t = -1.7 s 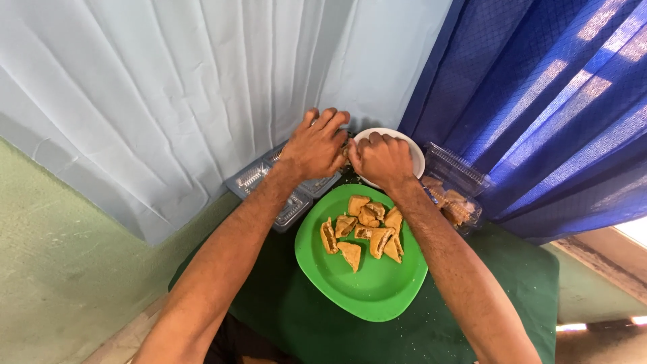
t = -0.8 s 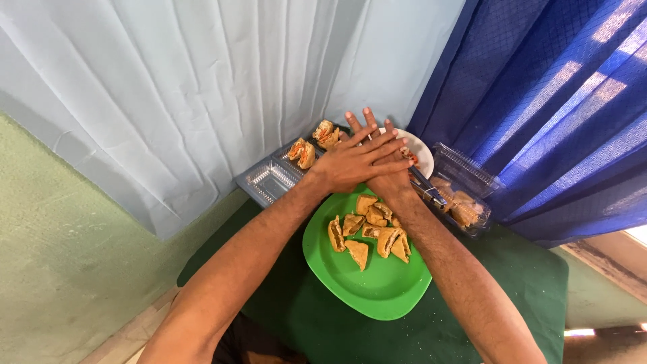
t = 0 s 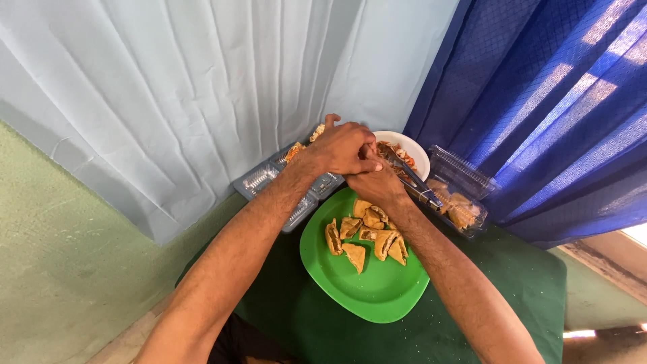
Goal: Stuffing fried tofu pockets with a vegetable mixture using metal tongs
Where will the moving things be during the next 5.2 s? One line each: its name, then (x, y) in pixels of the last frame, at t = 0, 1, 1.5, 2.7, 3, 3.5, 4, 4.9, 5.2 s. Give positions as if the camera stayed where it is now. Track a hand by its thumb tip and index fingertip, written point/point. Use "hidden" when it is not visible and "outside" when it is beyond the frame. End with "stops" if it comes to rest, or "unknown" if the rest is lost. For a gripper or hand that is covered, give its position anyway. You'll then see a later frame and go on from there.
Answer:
left hand: (371, 167)/(363, 158) (363, 170)/(359, 165) (370, 162)/(360, 162) (367, 172)/(353, 164) (356, 182)/(355, 167) (352, 181)/(367, 129) (356, 139)/(361, 103) (350, 132)/(366, 100) (347, 132)/(363, 102)
right hand: (354, 161)/(351, 162) (355, 168)/(350, 164) (356, 162)/(353, 162) (356, 164)/(359, 168) (357, 169)/(359, 171) (351, 168)/(352, 163) (342, 121)/(344, 134) (333, 129)/(335, 128) (331, 135)/(332, 129)

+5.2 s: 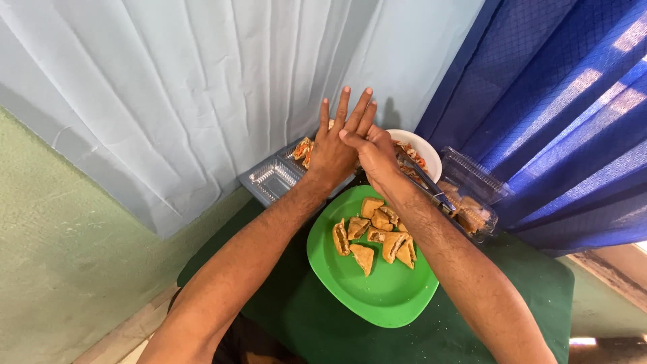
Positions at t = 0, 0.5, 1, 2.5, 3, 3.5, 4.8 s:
left hand: (358, 130)/(377, 100) (355, 135)/(378, 107) (350, 130)/(378, 103) (366, 156)/(363, 132) (368, 120)/(365, 116) (377, 144)/(377, 143) (417, 136)/(401, 104)
right hand: (342, 133)/(343, 127) (337, 144)/(343, 131) (330, 143)/(345, 130) (354, 120)/(358, 141) (350, 127)/(367, 115) (366, 140)/(360, 148) (409, 98)/(386, 101)

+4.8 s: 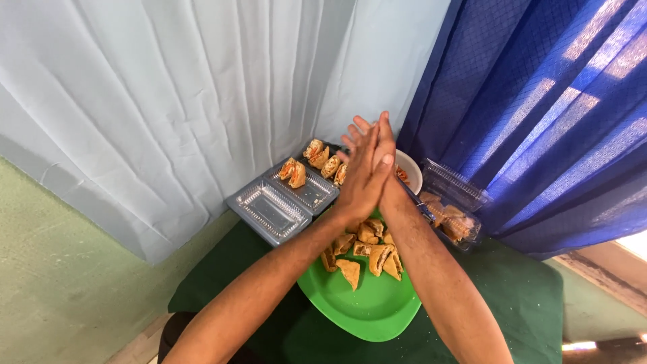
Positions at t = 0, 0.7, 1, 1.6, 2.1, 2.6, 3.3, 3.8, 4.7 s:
left hand: (389, 153)/(375, 123) (331, 109)/(350, 122) (304, 81)/(332, 76) (329, 96)/(345, 99) (358, 148)/(354, 115) (272, 97)/(324, 80) (332, 146)/(326, 153) (368, 157)/(360, 115) (330, 154)/(325, 153)
right hand: (384, 117)/(365, 120) (344, 142)/(346, 94) (349, 120)/(352, 102) (341, 127)/(339, 97) (426, 85)/(378, 81) (340, 124)/(344, 108) (367, 115)/(346, 120) (364, 118)/(338, 122) (356, 181)/(348, 163)

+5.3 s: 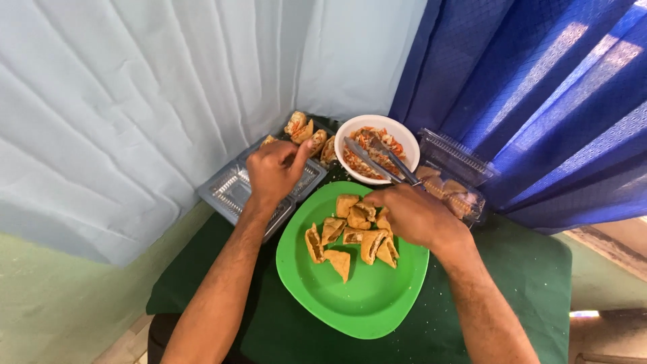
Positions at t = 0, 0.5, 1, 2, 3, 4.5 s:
fried tofu pocket: (384, 219) (386, 221) (350, 161) (320, 163) (325, 157) (325, 134)
left hand: (307, 140)/(298, 161) (312, 149)/(309, 149) (329, 167)/(330, 148) (325, 165)/(313, 147) (327, 165)/(314, 143) (327, 148)/(319, 125)
right hand: (389, 220)/(372, 211) (400, 220)/(389, 213) (363, 171)/(364, 165) (329, 197)/(336, 144) (337, 175)/(339, 161) (335, 170)/(334, 145)

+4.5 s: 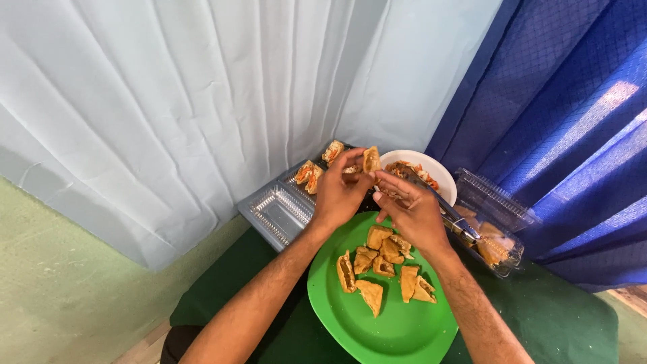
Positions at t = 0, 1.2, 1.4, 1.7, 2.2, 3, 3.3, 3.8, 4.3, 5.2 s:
metal tongs: (445, 209) (445, 209) (445, 209) (445, 209) (445, 209) (445, 209) (445, 209) (445, 209) (422, 185) (409, 162)
fried tofu pocket: (371, 161) (378, 173) (382, 176) (382, 176) (378, 175) (381, 176) (382, 178) (384, 176) (376, 169) (355, 160)
left hand: (372, 174)/(365, 152) (373, 178)/(365, 161) (378, 181)/(370, 164) (373, 180)/(371, 164) (363, 176)/(371, 161) (383, 186)/(377, 162) (377, 184)/(381, 159) (388, 190)/(384, 161) (387, 189)/(365, 145) (360, 182)/(349, 145)
right hand: (378, 196)/(379, 172) (388, 202)/(399, 167) (384, 201)/(394, 163) (385, 205)/(392, 174) (386, 203)/(391, 171) (383, 209)/(390, 176) (385, 207)/(392, 174) (386, 206)/(392, 171) (441, 209)/(449, 199) (441, 204)/(442, 173)

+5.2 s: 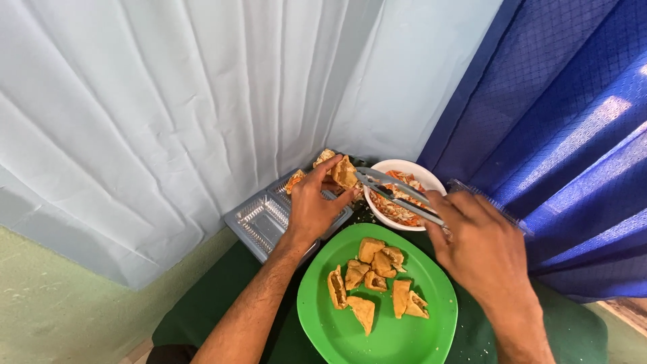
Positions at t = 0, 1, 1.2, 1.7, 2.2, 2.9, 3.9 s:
metal tongs: (403, 194) (390, 197) (388, 197) (387, 193) (419, 183) (399, 195) (390, 197)
right hand: (434, 222)/(434, 190) (424, 226)/(419, 193) (426, 220)/(418, 194) (415, 212)/(420, 209) (452, 210)/(452, 179) (431, 222)/(427, 187) (420, 212)/(418, 203)

